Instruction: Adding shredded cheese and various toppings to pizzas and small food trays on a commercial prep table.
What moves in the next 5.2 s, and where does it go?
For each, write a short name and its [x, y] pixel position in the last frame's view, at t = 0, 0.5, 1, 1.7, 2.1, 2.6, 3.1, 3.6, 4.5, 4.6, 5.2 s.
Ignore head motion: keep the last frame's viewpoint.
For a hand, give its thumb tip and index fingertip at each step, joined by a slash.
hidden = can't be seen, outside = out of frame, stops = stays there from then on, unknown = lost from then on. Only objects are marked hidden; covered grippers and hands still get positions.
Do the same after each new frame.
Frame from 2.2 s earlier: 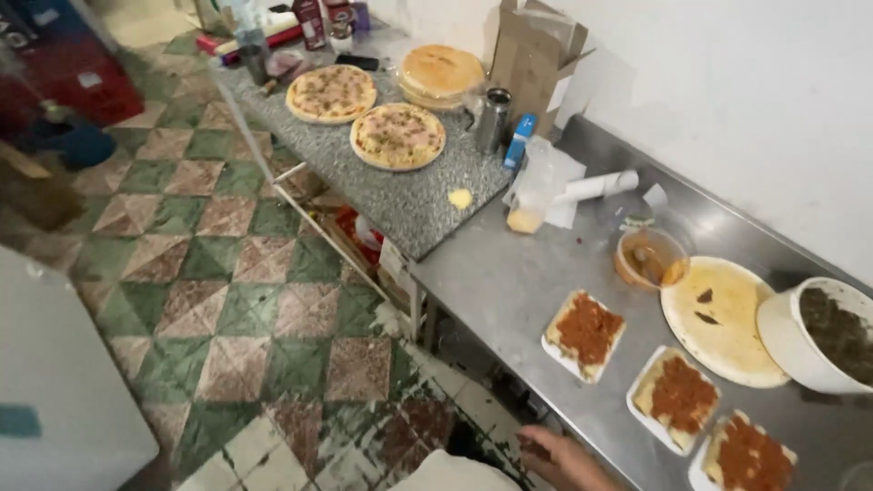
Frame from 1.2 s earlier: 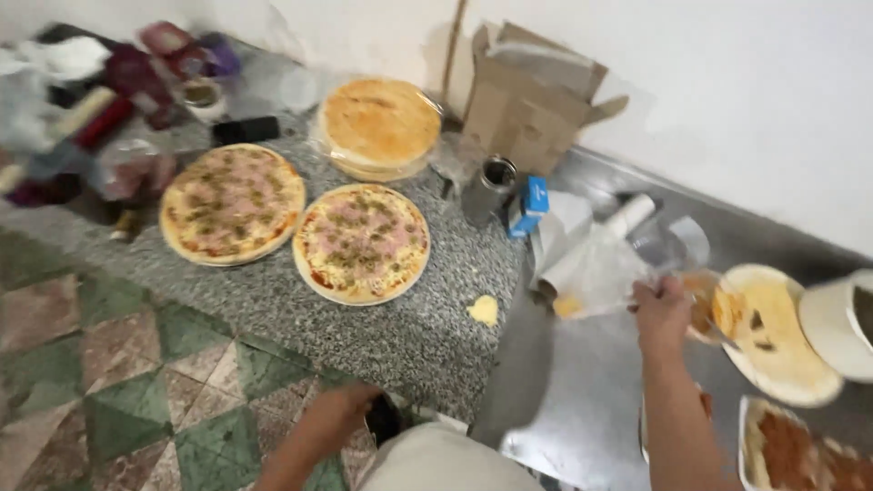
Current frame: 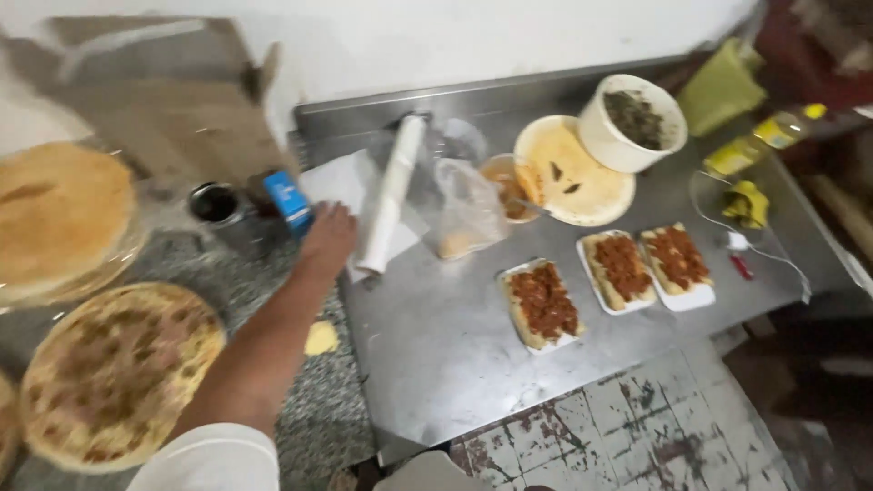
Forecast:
cylindrical metal grater: [229, 221] [229, 221] [229, 221] [229, 221] [229, 221] [229, 221] [229, 221] [229, 221] [252, 437] [256, 427] [269, 416]
small yellow piece of cheese: [321, 338] [321, 338] [321, 338] [321, 338] [321, 338] [321, 338] [332, 314] [476, 382] [350, 392] [334, 391] [251, 405]
translucent plastic sheet: [341, 191] [341, 191] [294, 154] [321, 396] [281, 433] [268, 432] [255, 418] [236, 408] stops
translucent plastic sheet: hidden hidden hidden [331, 374] [388, 174] [380, 197] stops
left hand: [350, 233]/[353, 219] [331, 205]/[334, 219] [314, 202]/[326, 194] [284, 425]/[297, 433] [245, 423]/[248, 433] [226, 445]/[221, 426] [317, 436]/[295, 395] [169, 243]/[167, 211] [246, 475]/[201, 420] [251, 468]/[202, 413] [248, 465]/[201, 407]

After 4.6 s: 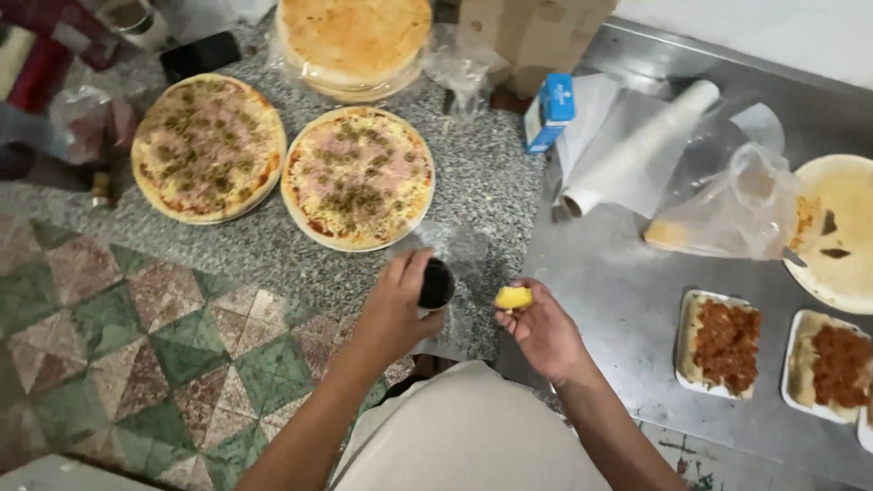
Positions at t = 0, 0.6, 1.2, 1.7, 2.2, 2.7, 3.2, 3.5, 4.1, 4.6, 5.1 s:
small yellow piece of cheese: [513, 297] [462, 268] [459, 259] [457, 252] [464, 260] [470, 268] [477, 276] [476, 275] [472, 273] [450, 249] [470, 258]
right hand: [537, 286]/[516, 285] [467, 268]/[453, 255] [469, 265]/[458, 258] [465, 254]/[456, 247] [458, 268]/[445, 252] [462, 283]/[451, 271] [475, 280]/[463, 267] [466, 274]/[455, 268] [472, 278]/[464, 262] [457, 280]/[443, 267] [463, 267]/[463, 252]

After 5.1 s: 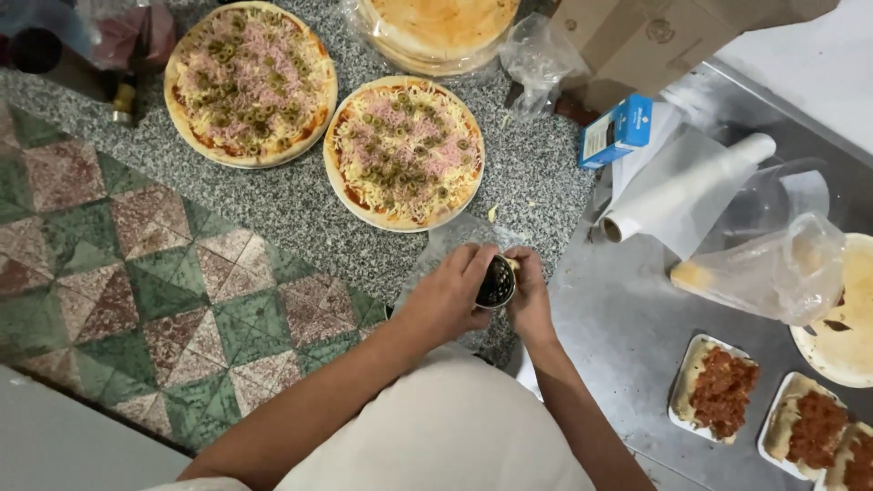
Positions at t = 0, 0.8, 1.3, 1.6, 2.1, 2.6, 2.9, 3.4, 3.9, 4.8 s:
right hand: [503, 271]/[509, 257] [511, 264]/[499, 259] [497, 255]/[491, 255] [500, 288]/[503, 246] [510, 263]/[499, 264] [518, 270]/[513, 256] [501, 277]/[496, 267] [510, 272]/[499, 258] [501, 281]/[490, 273] [498, 290]/[482, 300]

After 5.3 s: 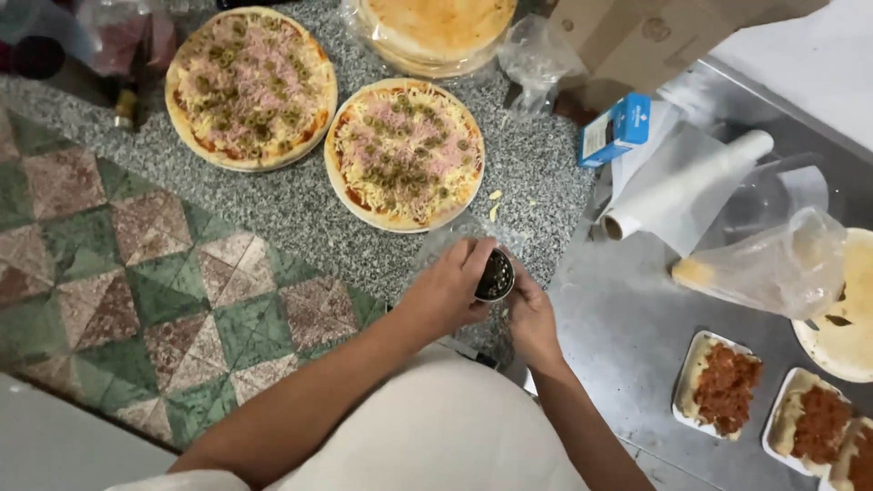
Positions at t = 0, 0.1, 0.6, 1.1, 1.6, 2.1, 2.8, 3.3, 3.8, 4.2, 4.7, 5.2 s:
left hand: [476, 297]/[497, 237] [478, 295]/[497, 233] [478, 294]/[493, 232] [477, 293]/[491, 231] [478, 292]/[496, 230] [476, 292]/[494, 231] [472, 292]/[491, 234] [478, 296]/[498, 228] [485, 298]/[492, 223] [446, 288]/[437, 234] [357, 318]/[363, 290] [513, 206]/[522, 197]
right hand: [500, 281]/[489, 261] [494, 283]/[484, 259] [487, 291]/[484, 270] [492, 286]/[484, 269] [503, 262]/[497, 263] [501, 270]/[512, 281] [494, 272]/[494, 274] [510, 280]/[500, 278] [494, 289]/[497, 281] [504, 235]/[509, 234] [516, 166]/[514, 142] [512, 219]/[501, 202]

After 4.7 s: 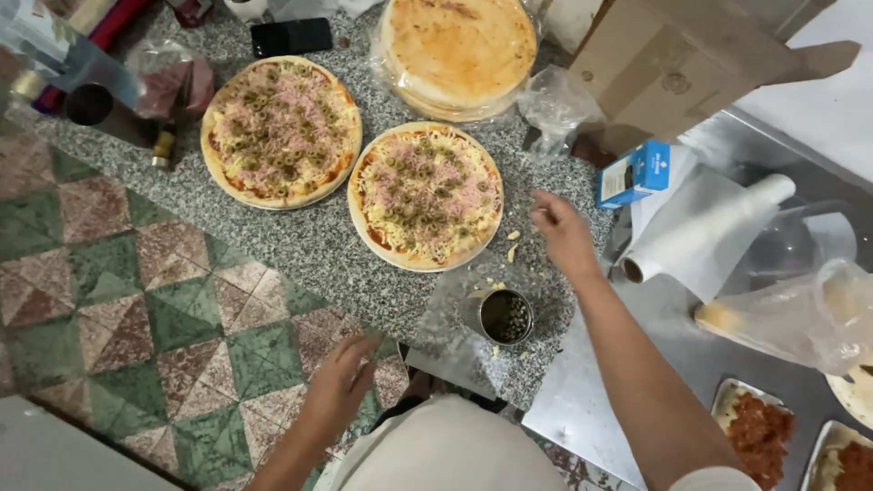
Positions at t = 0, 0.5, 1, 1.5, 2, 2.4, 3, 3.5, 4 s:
left hand: [374, 366]/[381, 336] [529, 252]/[538, 243] [506, 238]/[518, 216] [403, 133]/[413, 119] [396, 127]/[404, 124] [419, 182]/[429, 157] [353, 178]/[353, 181] [364, 147]/[364, 139] [464, 211]/[479, 200]
right hand: [533, 215]/[530, 192] [529, 264]/[518, 247] [623, 392]/[623, 393] [571, 284]/[567, 291] [483, 161]/[482, 158] [462, 181]/[460, 161] [519, 219]/[515, 194] [585, 338]/[587, 321] [514, 265]/[528, 230]

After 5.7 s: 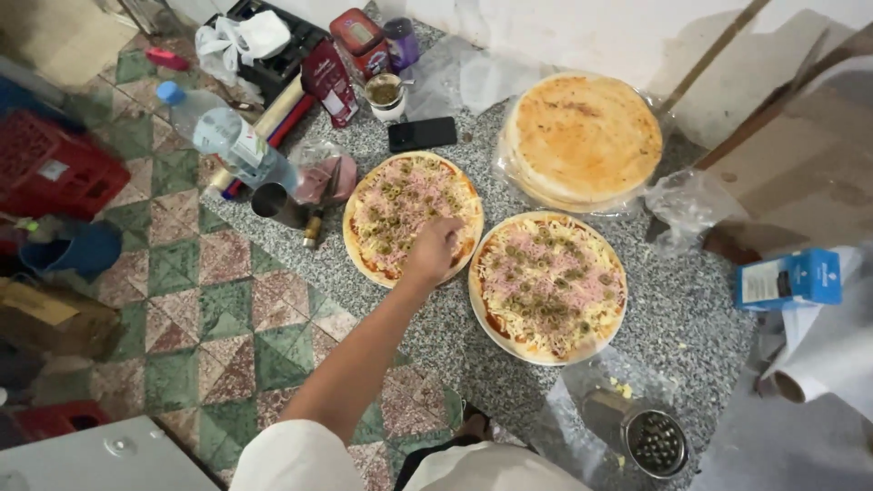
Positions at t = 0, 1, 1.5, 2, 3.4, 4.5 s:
cylindrical metal grater: [636, 431] [636, 431] [636, 431] [636, 431] [616, 439] [608, 450]
left hand: [456, 238]/[468, 227] [359, 190]/[361, 188] [466, 275]/[476, 269] [606, 467]/[623, 456] [612, 482]/[588, 390] outside/[597, 414]

